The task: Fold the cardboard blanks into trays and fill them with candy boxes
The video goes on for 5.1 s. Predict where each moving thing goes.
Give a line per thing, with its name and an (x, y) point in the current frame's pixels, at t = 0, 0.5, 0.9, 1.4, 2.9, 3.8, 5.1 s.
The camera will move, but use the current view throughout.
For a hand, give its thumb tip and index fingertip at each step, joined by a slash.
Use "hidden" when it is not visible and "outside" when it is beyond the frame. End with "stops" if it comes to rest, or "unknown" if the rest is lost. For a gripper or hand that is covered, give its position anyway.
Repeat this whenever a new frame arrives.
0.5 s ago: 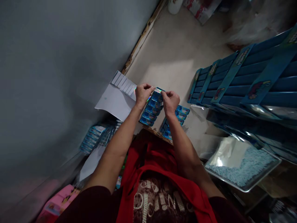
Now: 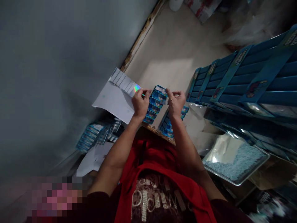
white sheet of holographic stickers: (115, 97) (115, 97) (115, 97) (115, 97) (119, 97) (119, 109) (114, 117)
left hand: (151, 90)/(148, 91) (153, 95)/(150, 100) (151, 90)/(149, 94) (150, 89)/(145, 94) (115, 97)/(116, 94) (124, 92)/(124, 90) (114, 96)/(116, 97)
right hand: (167, 86)/(172, 94) (158, 98)/(167, 97) (164, 94)/(167, 93) (151, 105)/(156, 97) (139, 87)/(138, 82) (139, 86)/(136, 83) (127, 104)/(119, 97)

